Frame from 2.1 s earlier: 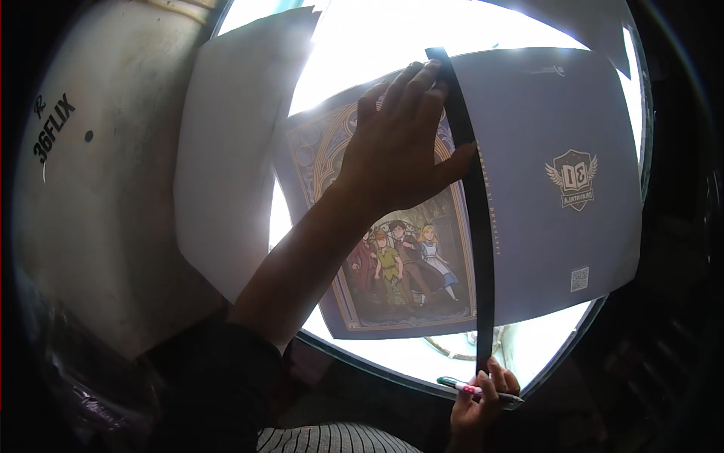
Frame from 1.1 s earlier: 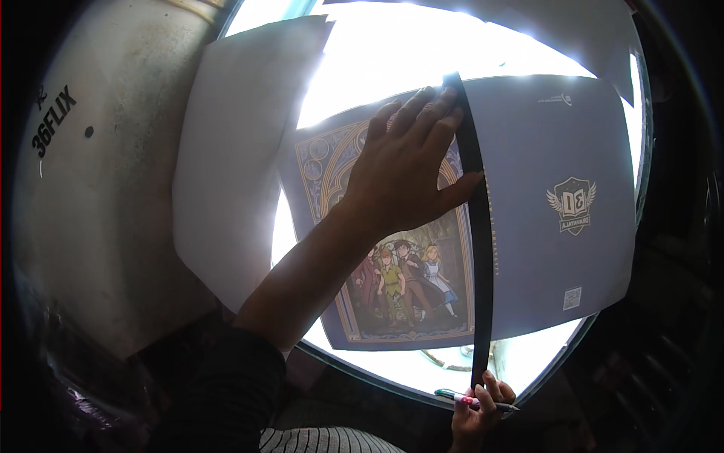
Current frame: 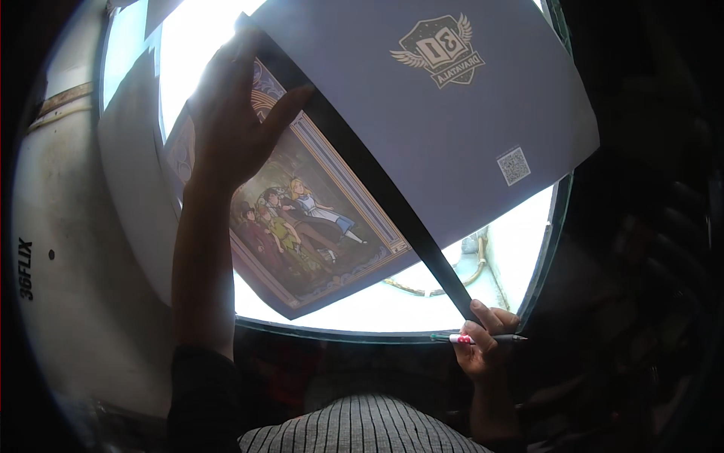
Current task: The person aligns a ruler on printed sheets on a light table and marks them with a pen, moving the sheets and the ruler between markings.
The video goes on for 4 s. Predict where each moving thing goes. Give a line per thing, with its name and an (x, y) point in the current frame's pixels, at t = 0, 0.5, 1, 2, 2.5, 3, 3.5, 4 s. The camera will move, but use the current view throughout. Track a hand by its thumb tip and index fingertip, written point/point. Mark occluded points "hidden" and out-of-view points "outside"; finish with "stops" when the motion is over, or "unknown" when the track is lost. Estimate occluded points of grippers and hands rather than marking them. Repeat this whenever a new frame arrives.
long dark ruler: (364, 165) (361, 168) (359, 162) (341, 159) (357, 141) (362, 139) (368, 142) (364, 165)
left hand: (306, 91)/(264, 22) (315, 122)/(256, 16) (309, 126)/(251, 23) (303, 129)/(234, 19) (326, 128)/(239, 28) (331, 128)/(248, 29) (338, 129)/(258, 21) (319, 122)/(250, 17)
right hand: (456, 330)/(468, 320) (454, 330)/(466, 319) (455, 329)/(470, 318) (454, 332)/(468, 326) (465, 323)/(479, 319) (467, 323)/(482, 317) (469, 320)/(485, 317) (460, 321)/(473, 325)

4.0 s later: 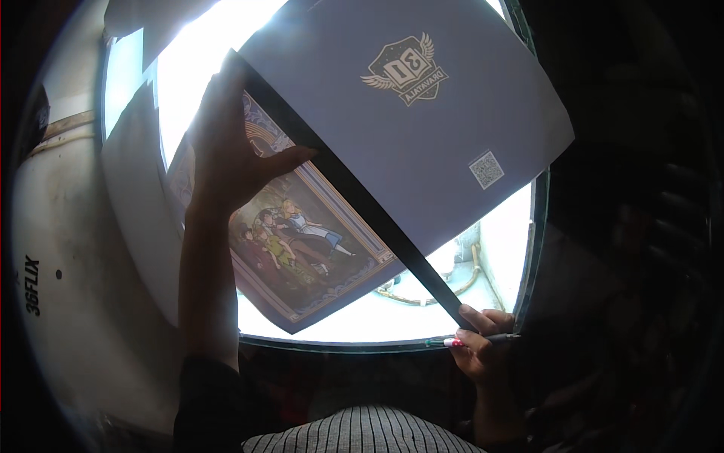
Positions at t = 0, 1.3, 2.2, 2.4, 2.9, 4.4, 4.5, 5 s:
long dark ruler: (353, 190) (337, 189) (334, 160) (340, 159) (363, 186) (361, 187) (350, 190) (353, 181)
white and pink pen: (473, 341) (469, 337) (289, 24) (298, 18) (527, 358) (474, 352) stops
left hand: (312, 151)/(247, 53) (298, 152)/(226, 58) (323, 139)/(242, 59) (328, 141)/(245, 54) (321, 145)/(247, 55) unknown
right hand: (451, 331)/(462, 334) (444, 333)/(459, 330) (259, 38)/(264, 32) (267, 39)/(272, 30) (501, 335)/(513, 322) (468, 340)/(464, 338) stops

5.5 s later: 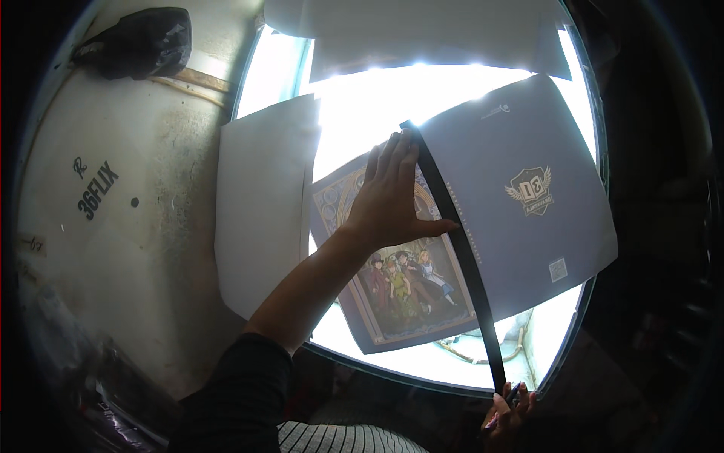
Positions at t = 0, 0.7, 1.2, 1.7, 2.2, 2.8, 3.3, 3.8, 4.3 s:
long dark ruler: (465, 251) (465, 251) (468, 251) (467, 251) (463, 250) (463, 265) (463, 269) (449, 263) (469, 266)
white and pink pen: (501, 410) (503, 411) (503, 410) (504, 409) (501, 410) (501, 410) (502, 410) (501, 410) (524, 417)
right hand: (501, 401)/(498, 396) (496, 411)/(498, 396) (504, 402)/(499, 394) (505, 402)/(501, 394) (501, 402)/(498, 395) (496, 400)/(496, 397) (499, 398)/(497, 395) (497, 399)/(495, 395) (515, 402)/(523, 387)

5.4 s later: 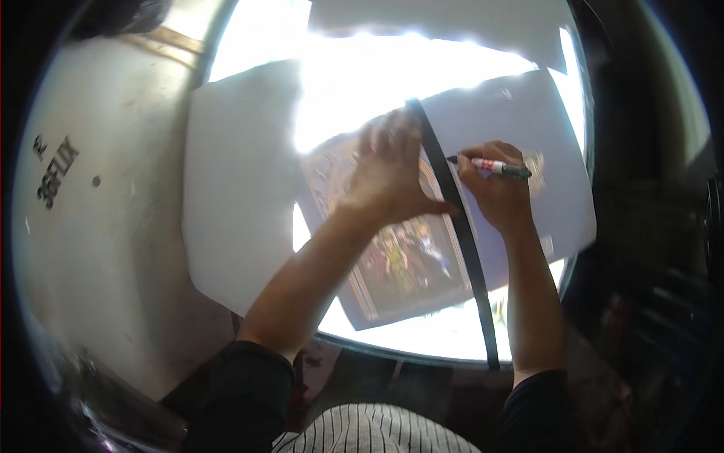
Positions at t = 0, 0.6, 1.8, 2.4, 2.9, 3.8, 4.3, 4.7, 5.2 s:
long dark ruler: (462, 226) (434, 227) (508, 207) (495, 198) (498, 194) (491, 185) (472, 177) stops
white and pink pen: (491, 166) (483, 365) (517, 352) (510, 342) (513, 341) (508, 345) (499, 369) hidden hidden
purple illustrated cover sheet: (455, 198) (455, 198) (417, 218) (420, 213) (410, 218) stops
left hand: (448, 206)/(412, 113) (386, 224)/(381, 146) (468, 108)/(455, 66) (469, 105)/(453, 68) (472, 112)/(453, 71) (455, 106)/(437, 48) (461, 123)/(442, 61) stops
right hand: (464, 158)/(465, 156) (470, 356)/(488, 344) (507, 347)/(512, 339) (507, 335)/(509, 326) (505, 333)/(513, 326) (503, 338)/(507, 330) (490, 352)/(497, 346) stops

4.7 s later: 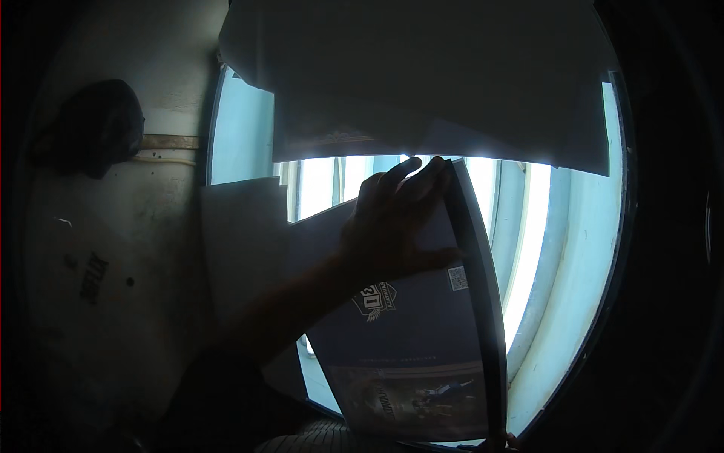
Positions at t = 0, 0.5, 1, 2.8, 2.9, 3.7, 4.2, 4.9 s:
long dark ruler: (478, 289) (480, 289) (481, 287) (482, 362) (482, 363) (481, 366) (480, 366) (483, 334)
left hand: (456, 254)/(439, 172) (456, 253)/(441, 170) (456, 254)/(442, 173) (438, 210)/(449, 161) (441, 213)/(448, 159) (448, 229)/(451, 158) (450, 232)/(453, 158) (456, 255)/(442, 161)
right hand: (485, 431)/(493, 425) (486, 430)/(493, 422) (487, 429)/(494, 421) (480, 441)/(491, 445) (479, 441)/(490, 444) (474, 439)/(484, 441) (473, 439)/(482, 440) (481, 440)/(492, 441)

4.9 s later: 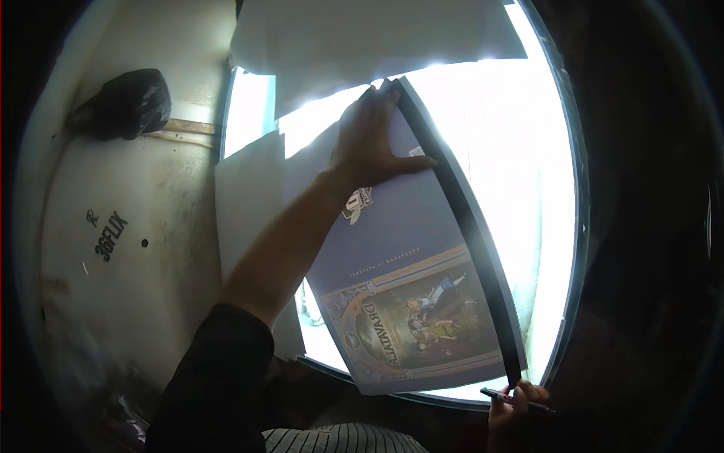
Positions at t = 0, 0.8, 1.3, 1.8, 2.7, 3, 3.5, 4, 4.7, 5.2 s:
long dark ruler: (469, 226) (476, 219) (474, 238) (480, 263) (480, 224) (480, 224) (481, 225) (471, 223) (477, 242) (472, 247)
white and pink pen: (515, 401) (522, 400) (515, 401) (512, 400) (462, 61) (444, 64) (492, 145) (522, 368) (567, 376) (550, 382)
left hand: (427, 162)/(396, 88) (434, 162)/(400, 86) (418, 153)/(395, 85) (422, 147)/(402, 82) (453, 182)/(404, 96) unknown
right hand: (507, 390)/(521, 386) (502, 390)/(522, 387) (504, 387)/(516, 385) (495, 386)/(512, 385) (429, 63)/(436, 59) (413, 63)/(421, 60) (471, 151)/(473, 142) (507, 360)/(502, 357) (553, 362)/(556, 361) (531, 366)/(535, 365)

